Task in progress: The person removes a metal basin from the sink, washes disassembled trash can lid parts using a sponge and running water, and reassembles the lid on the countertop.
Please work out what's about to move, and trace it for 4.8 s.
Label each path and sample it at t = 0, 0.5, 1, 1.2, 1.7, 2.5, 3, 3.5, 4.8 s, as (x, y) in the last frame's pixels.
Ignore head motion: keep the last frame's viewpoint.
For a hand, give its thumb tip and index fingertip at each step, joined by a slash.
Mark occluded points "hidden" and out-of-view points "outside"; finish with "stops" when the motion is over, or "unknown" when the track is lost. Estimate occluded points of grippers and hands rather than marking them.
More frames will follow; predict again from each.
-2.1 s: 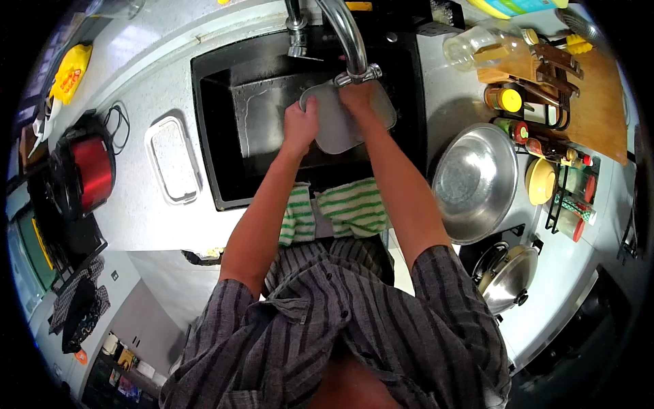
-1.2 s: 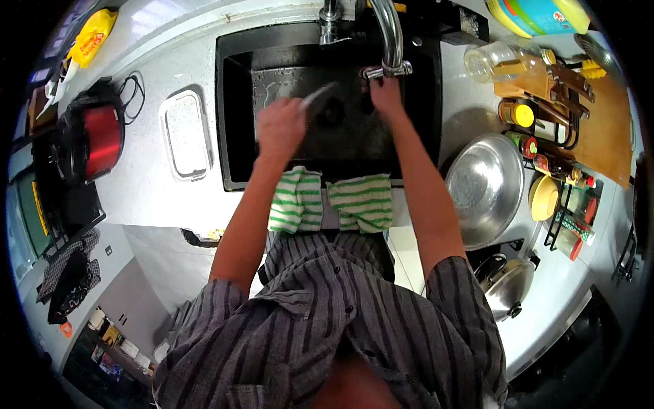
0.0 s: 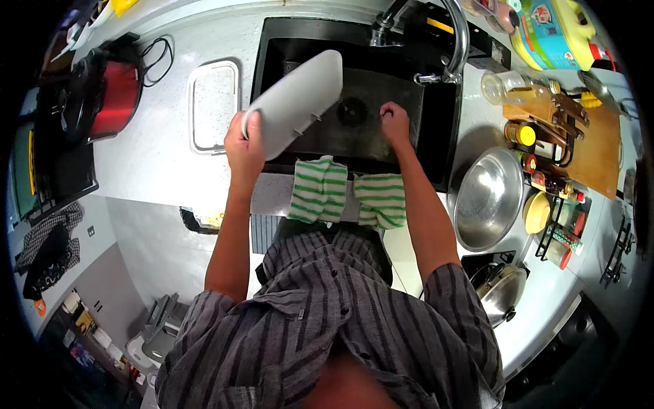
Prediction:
gray trash can lid: (294, 104) (318, 101) (306, 117) (321, 105) (303, 121) (306, 138) (312, 135) (312, 129) (255, 109)
white trash can lid frame: (214, 106) (214, 106) (214, 106) (214, 106) (214, 106) (214, 106) (214, 106) (214, 106) (223, 117)
dark scouring sponge: (387, 116) (370, 126) (344, 141) (356, 143) (407, 147) (441, 13) (455, 19) hidden hidden
left hand: (256, 116)/(260, 115) (283, 131)/(294, 112) (293, 151)/(307, 136) (301, 164)/(306, 132) (279, 118)/(284, 119) (285, 140)/(289, 140) (291, 135)/(295, 133) (280, 131)/(292, 134) (208, 113)/(222, 110)
right hand: (385, 114)/(380, 113) (312, 99)/(284, 89) (335, 110)/(332, 109) (349, 117)/(345, 111) (401, 141)/(403, 132) (443, 18)/(447, 10) (455, 27)/(456, 13) (362, 140)/(352, 137) (269, 104)/(264, 111)

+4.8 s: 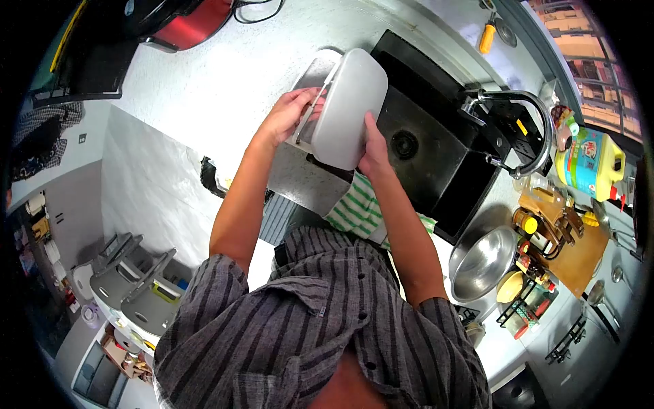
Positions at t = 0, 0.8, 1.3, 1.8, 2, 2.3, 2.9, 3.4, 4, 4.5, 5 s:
gray trash can lid: (349, 109) (346, 106) (349, 110) (380, 113) (382, 122) (374, 129) (349, 108) (349, 108) (365, 119) (338, 116) (339, 123)
white trash can lid frame: (318, 100) (311, 100) (313, 101) (305, 100) (316, 112) (313, 121) (301, 108) stops
left hand: (311, 89)/(322, 93) (321, 101)/(326, 95) (312, 99)/(322, 96) (302, 94)/(306, 92) (308, 101)/(316, 100) (299, 106)/(311, 103) (302, 117)/(310, 122) (326, 123)/(326, 121) (327, 127)/(320, 119) (305, 102)/(317, 101) (327, 122)/(330, 106)
right hand: (368, 114)/(354, 114) (366, 113)/(362, 115) (369, 115)/(363, 117) (400, 122)/(388, 119) (400, 132)/(389, 128) (390, 139)/(382, 135) (367, 114)/(348, 112) (365, 118)/(347, 116) (375, 126)/(356, 133) (362, 121)/(350, 131) (367, 130)/(351, 133)

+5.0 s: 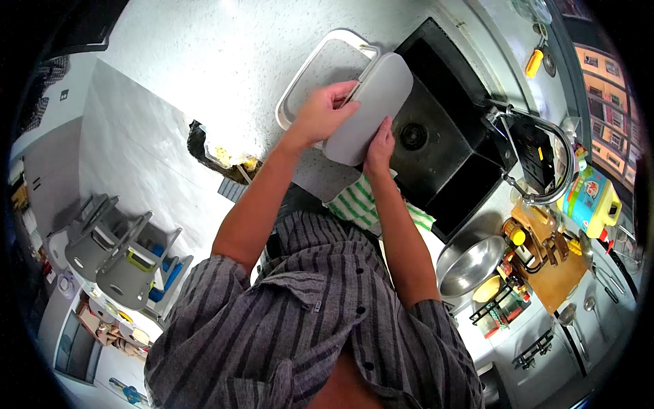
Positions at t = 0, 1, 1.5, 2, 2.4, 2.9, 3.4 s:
gray trash can lid: (369, 108) (372, 118) (374, 119) (378, 105) (331, 71) (331, 65) (337, 75)
white trash can lid frame: (327, 87) (324, 80) (329, 86) (326, 71) (324, 72) hidden hidden
left hand: (358, 105)/(361, 87) (351, 113)/(349, 100) (300, 74)/(287, 58) (285, 70)/(284, 61) (282, 55)/(282, 54) (293, 64)/(290, 51) (167, 134)/(169, 127)
right hand: (391, 119)/(371, 117) (384, 131)/(381, 130) (387, 136)/(387, 130) (396, 123)/(395, 114) (347, 89)/(353, 87) (344, 89)/(361, 82) (331, 181)/(327, 171)

